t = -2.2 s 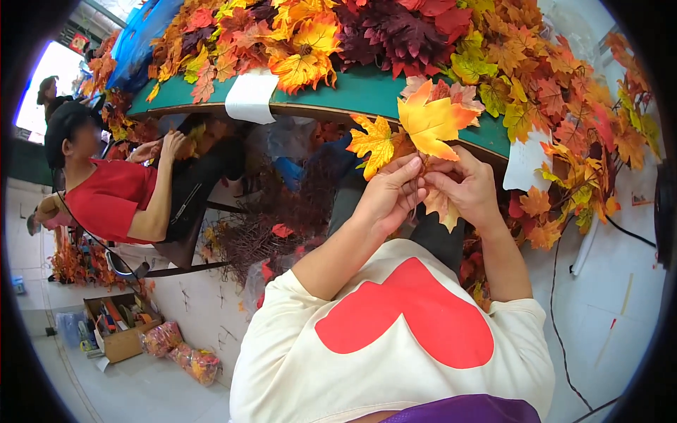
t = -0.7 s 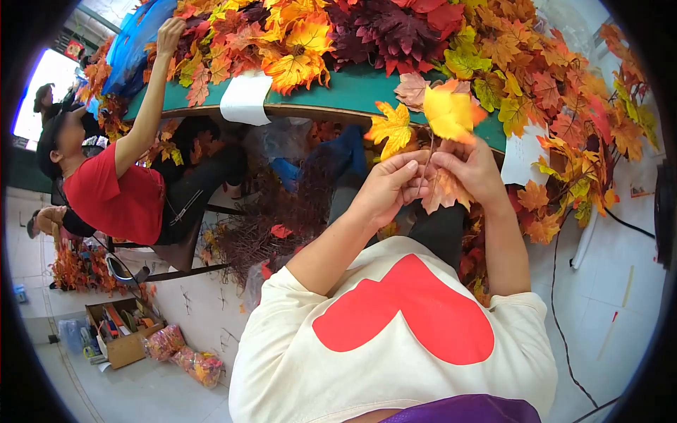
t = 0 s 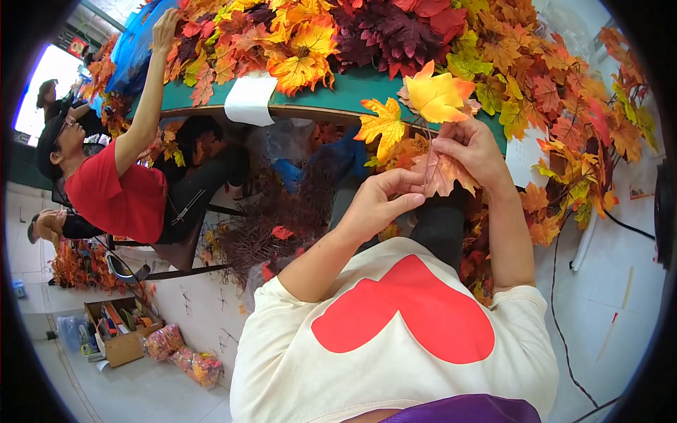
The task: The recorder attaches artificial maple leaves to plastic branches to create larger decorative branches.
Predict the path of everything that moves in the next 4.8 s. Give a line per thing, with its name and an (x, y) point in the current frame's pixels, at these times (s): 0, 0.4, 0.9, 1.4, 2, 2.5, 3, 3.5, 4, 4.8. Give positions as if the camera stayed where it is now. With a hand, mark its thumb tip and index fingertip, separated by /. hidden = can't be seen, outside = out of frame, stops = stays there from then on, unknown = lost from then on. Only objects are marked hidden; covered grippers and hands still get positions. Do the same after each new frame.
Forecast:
plastic branch with maple leaves: (425, 140) (371, 153) (383, 151) (405, 151) (397, 153) (419, 155) (424, 159) (429, 159) (439, 160) (428, 166)
orange-red maple leaf sprig: hidden hidden hidden hidden (547, 77) (445, 202) (438, 213) (438, 216) (431, 221) (437, 205)
left hand: (423, 196)/(426, 183) (394, 194)/(402, 190) (383, 161)/(389, 161) (399, 164)/(407, 162) (396, 167)/(404, 163) (407, 159)/(418, 156) (414, 169)/(425, 162) (420, 171)/(430, 167) (423, 182)/(429, 173) (420, 199)/(419, 193)
right hand: (437, 144)/(435, 128) (390, 159)/(390, 151) (534, 114)/(534, 109) (571, 118)/(577, 122) (553, 97)/(557, 100) (450, 169)/(452, 163) (442, 182)/(443, 177) (442, 181)/(443, 175) (436, 186)/(437, 182) (431, 171)/(427, 172)

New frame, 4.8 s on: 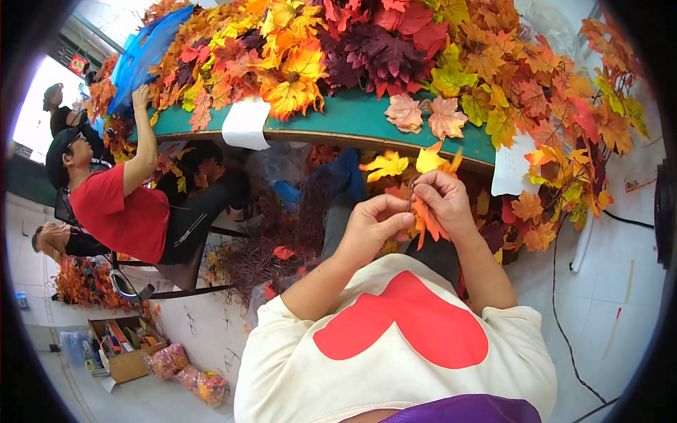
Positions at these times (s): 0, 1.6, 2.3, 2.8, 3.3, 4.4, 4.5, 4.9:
plastic branch with maple leaves: (416, 182) (377, 180) (387, 182) (387, 180) (390, 184) (380, 211) (376, 214) (352, 223)
orange-red maple leaf sprig: (426, 219) (399, 191) (406, 193) (409, 193) (412, 193) (392, 231) (377, 235) (343, 252)
red and purple maple leaf sprig: hidden outside (376, 48) stops
red and purple maple leaf sprig: hidden hidden hidden hidden (409, 3) (472, 213) (452, 247) (441, 261)
left hand: (409, 215)/(409, 209) (362, 193)/(363, 191) (368, 194)/(370, 191) (371, 194)/(374, 190) (374, 195)/(376, 192) (362, 221)/(364, 218) (346, 221)/(349, 218) (318, 233)/(321, 231)
right hand: (419, 186)/(416, 188) (409, 23)/(409, 11) (434, 50)/(443, 37) (420, 65)/(421, 59) (448, 25)/(446, 23) (497, 236)/(502, 233) (481, 260)/(484, 256) (433, 285)/(431, 282)

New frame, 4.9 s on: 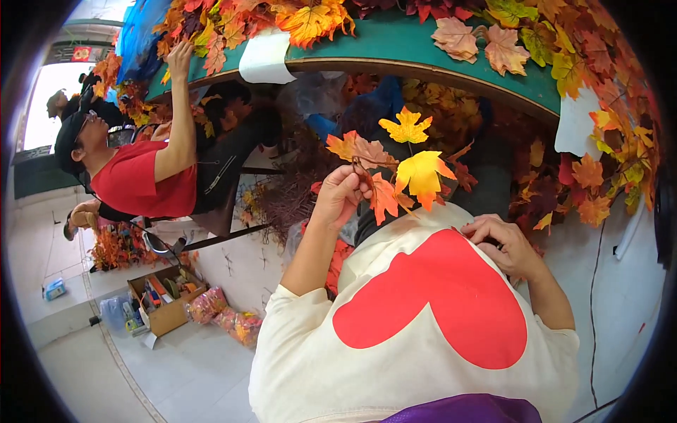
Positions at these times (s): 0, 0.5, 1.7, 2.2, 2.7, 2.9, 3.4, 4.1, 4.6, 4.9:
plastic branch with maple leaves: (394, 164) (451, 140) (461, 131) (465, 133) (464, 127) (467, 119) (450, 124) (440, 109) (438, 107) (429, 93)
orange-red maple leaf sprig: (383, 197) (472, 155) (490, 141) (496, 146) hidden hidden hidden hidden hidden hidden
red and purple maple leaf sprig: (495, 225) (470, 256) (475, 198) (476, 206) (480, 193) (475, 187) (477, 170) (478, 99) (481, 100) (467, 70)
yellow-green maple leaf sprig: hidden hidden hidden hidden hidden (572, 73) (572, 73) (563, 60) (577, 51) (508, 127)
left hand: (354, 174)/(358, 173) (438, 145)/(444, 139) (447, 146)/(451, 141) (452, 153)/(458, 148) (450, 147)/(463, 142) (448, 155)/(453, 139) (458, 130)/(465, 131) (430, 112)/(439, 111) (443, 118)/(447, 116) (464, 109)/(464, 108)
right hand: (481, 246)/(480, 242) (448, 199)/(451, 192) (470, 161)/(473, 156) (472, 168)/(476, 162) (475, 151)/(473, 152) (475, 144)/(475, 147) (473, 122)/(471, 115) (575, 53)/(580, 52) (597, 59)/(597, 55) (518, 113)/(522, 90)

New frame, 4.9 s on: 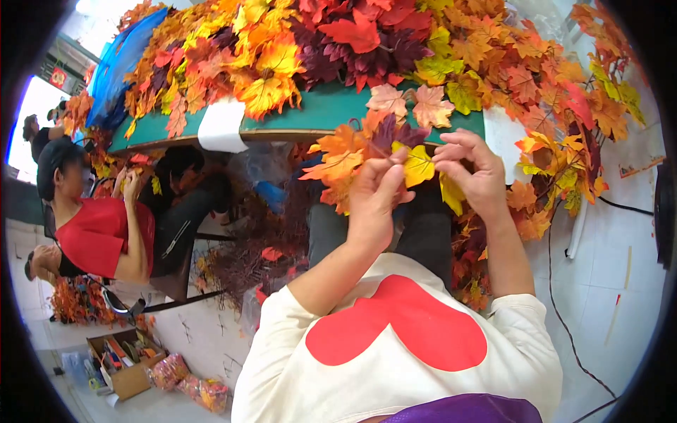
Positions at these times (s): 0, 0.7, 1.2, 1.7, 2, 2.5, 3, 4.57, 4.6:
plastic branch with maple leaves: (365, 159) (377, 162) (375, 161) (377, 161) (378, 160) (382, 164) stops
red and purple maple leaf sprig: (397, 134) (417, 147) (417, 143) (421, 144) (422, 145) (428, 143) (427, 147) stops
yellow-green maple leaf sprig: (434, 178) (427, 210) (423, 218) stops
left hand: (395, 169)/(396, 167) (399, 177)/(400, 177) (401, 182)/(403, 179) (403, 183)/(404, 180) (404, 185)/(405, 183) (415, 192)/(413, 196) (405, 187)/(406, 189) (406, 191)/(401, 193) (406, 192)/(401, 193)
right hand: (443, 164)/(445, 143) (422, 187)/(425, 177) (417, 195)/(421, 189) (421, 194)/(424, 187) (422, 196)/(424, 189) (421, 197)/(424, 191) (421, 199)/(426, 194) stops

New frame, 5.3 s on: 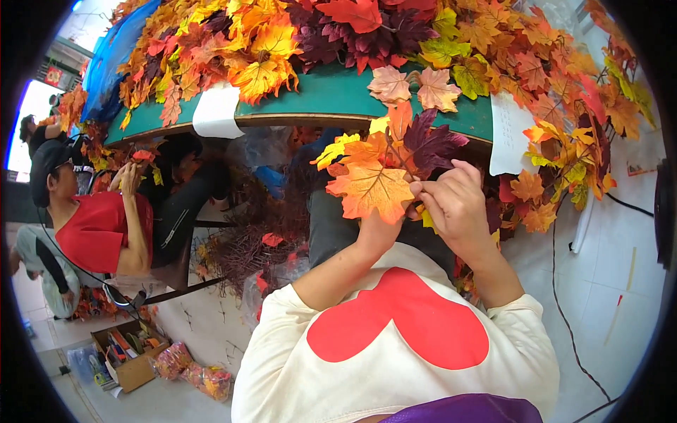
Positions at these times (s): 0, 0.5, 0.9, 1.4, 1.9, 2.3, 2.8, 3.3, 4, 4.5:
plastic branch with maple leaves: (391, 159) (390, 157) (393, 154) (391, 146) (395, 138) (397, 149) (393, 163) (397, 172) (370, 155) (384, 150)
red and purple maple leaf sprig: (432, 143) (425, 144) (429, 143) (378, 159) (361, 151) (358, 166) (365, 188) (358, 189) hidden hidden
yellow-green maple leaf sprig: (426, 217) (438, 214) (436, 214) (455, 183) (473, 163) (467, 162) (469, 171) (454, 173) (356, 117) (389, 112)
left hand: (416, 185)/(414, 188) (403, 173)/(407, 173) (405, 169)/(412, 173) (405, 198)/(408, 187) (433, 208)/(443, 191) (440, 214)/(454, 188) (454, 219)/(467, 195) (439, 205)/(452, 184) (368, 177)/(369, 166) (386, 167)/(389, 157)
right hand: (426, 194)/(427, 187) (423, 181)/(419, 185) (422, 179)/(419, 184) (432, 142)/(429, 148) (446, 116)/(437, 125) (438, 121)/(430, 129) (436, 134)/(431, 141) (422, 141)/(417, 150) (552, 96)/(562, 93) (570, 93)/(569, 87)

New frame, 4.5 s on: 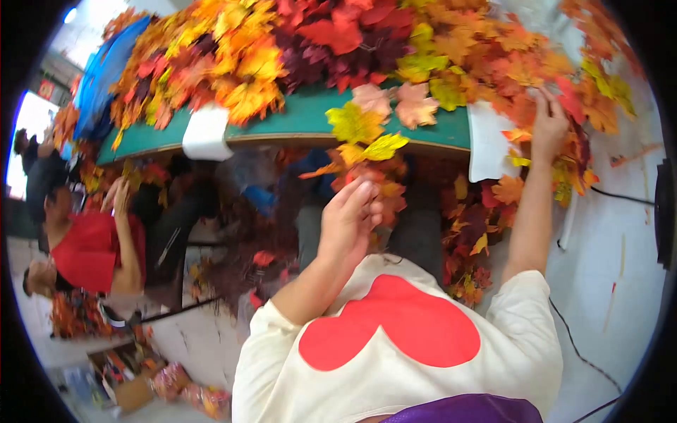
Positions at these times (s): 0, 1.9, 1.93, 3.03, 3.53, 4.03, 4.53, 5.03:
plastic branch with maple leaves: (363, 169) (369, 173) (369, 172) (354, 191) (347, 180) (352, 177) (357, 170) (366, 152)
red and purple maple leaf sprig: (332, 31) (332, 31) (332, 31) (332, 31) (327, 37) (330, 24) (340, 80) (340, 80)
yellow-green maple leaf sprig: (365, 132) (373, 130) (374, 130) (340, 158) (326, 145) (336, 143) (335, 140) (335, 134)
orange maple leaf sprig: (526, 100) (404, 237) (404, 237) (397, 219) (381, 168) (383, 165) (378, 151) (372, 108)
red maple leaf sprig: hidden hidden hidden hidden hidden outside (377, 19) (440, 14)
left hand: (365, 185)/(368, 175) (387, 202)/(390, 197) (388, 203)/(390, 198) (372, 230)/(374, 220) (358, 204)/(360, 196) (363, 201)/(366, 192) (365, 188)/(369, 180) (366, 160)/(374, 151)
right hand: (540, 93)/(540, 88) (398, 209)/(404, 201) (398, 209)/(405, 201) (376, 196)/(377, 191) (374, 52)/(376, 46) (385, 35)/(382, 31) (408, 35)/(408, 33) (487, 36)/(490, 35)

